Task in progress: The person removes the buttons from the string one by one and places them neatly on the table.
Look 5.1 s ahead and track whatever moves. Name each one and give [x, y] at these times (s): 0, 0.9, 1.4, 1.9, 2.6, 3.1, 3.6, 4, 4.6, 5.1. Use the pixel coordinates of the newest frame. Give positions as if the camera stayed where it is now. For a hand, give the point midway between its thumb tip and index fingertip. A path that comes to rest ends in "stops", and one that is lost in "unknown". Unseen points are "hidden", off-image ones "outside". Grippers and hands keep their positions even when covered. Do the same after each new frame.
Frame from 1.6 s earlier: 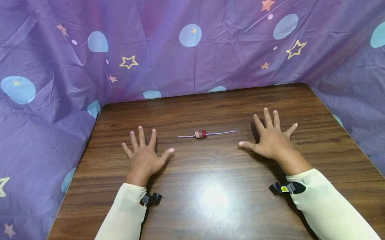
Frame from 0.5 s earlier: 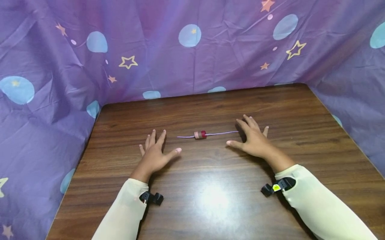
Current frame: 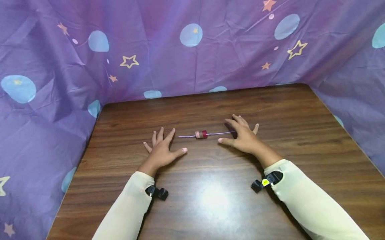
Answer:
purple string with threaded buttons: [203, 135] [203, 135] [203, 135] [203, 135] [203, 135] [203, 135] [204, 138] [206, 137] [209, 140] [208, 141]
left hand: [186, 138] [196, 135] [199, 135] [200, 136] [200, 136] [199, 137] [199, 138] [200, 138] [202, 140] [203, 141]
right hand: [227, 129] [216, 133] [213, 134] [214, 135] [214, 135] [214, 134] [215, 136] [218, 135] [222, 138] [221, 138]

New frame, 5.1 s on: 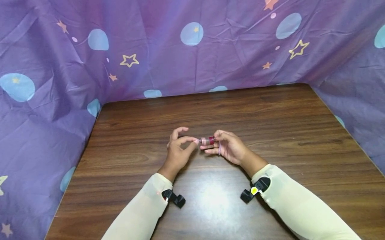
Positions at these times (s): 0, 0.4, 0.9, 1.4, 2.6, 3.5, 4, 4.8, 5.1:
right hand: [221, 138] [213, 139] [211, 140] [211, 139] [211, 144] [210, 145] [210, 144] [211, 142] [212, 142]

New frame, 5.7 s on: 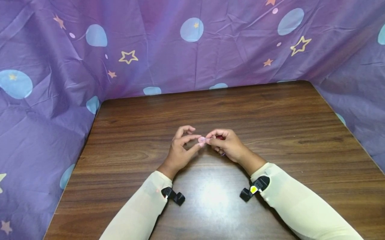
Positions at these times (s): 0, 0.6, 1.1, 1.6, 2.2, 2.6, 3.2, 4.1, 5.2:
purple string with threaded buttons: [214, 137] [215, 136] [219, 134] [220, 134] [224, 135] [228, 136] [231, 136] [226, 136] [226, 138]
pink button: [202, 140] [201, 138] [199, 136] [197, 135] [194, 132] [191, 130] [190, 129] [189, 128] [187, 122]
left hand: [207, 141] [206, 139] [204, 136] [202, 134] [199, 132] [197, 130] [196, 129] [194, 127] [192, 121]
right hand: [212, 140] [213, 138] [217, 136] [219, 135] [224, 135] [227, 137] [229, 134] [227, 134] [225, 137]

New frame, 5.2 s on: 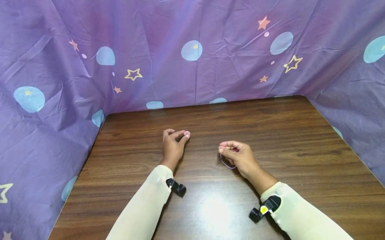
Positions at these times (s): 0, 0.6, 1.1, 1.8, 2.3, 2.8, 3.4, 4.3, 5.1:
left hand: [193, 133] [193, 133] [193, 134] [193, 133] [192, 134] [192, 137] [197, 135] [218, 149] [220, 151]

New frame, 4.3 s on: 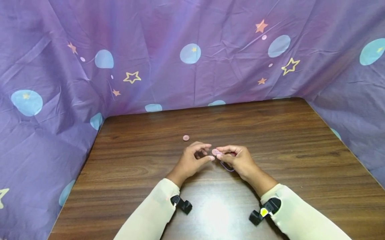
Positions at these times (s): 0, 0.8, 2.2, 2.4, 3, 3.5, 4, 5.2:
pink button: [215, 152] [214, 153] [212, 152] [211, 151] [207, 149] [205, 147] [202, 145] [194, 140]
left hand: [217, 151] [219, 153] [217, 152] [216, 151] [213, 149] [210, 147] [207, 145] [199, 139]

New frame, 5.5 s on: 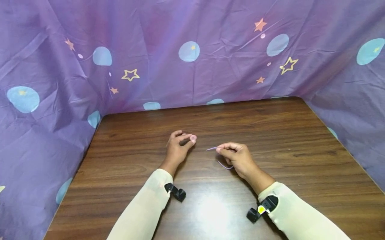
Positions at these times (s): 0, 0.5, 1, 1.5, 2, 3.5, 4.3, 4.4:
pink button: [193, 137] [194, 134] [197, 133] [199, 133] stops
left hand: [199, 137] [200, 134] [203, 132] [206, 133] stops

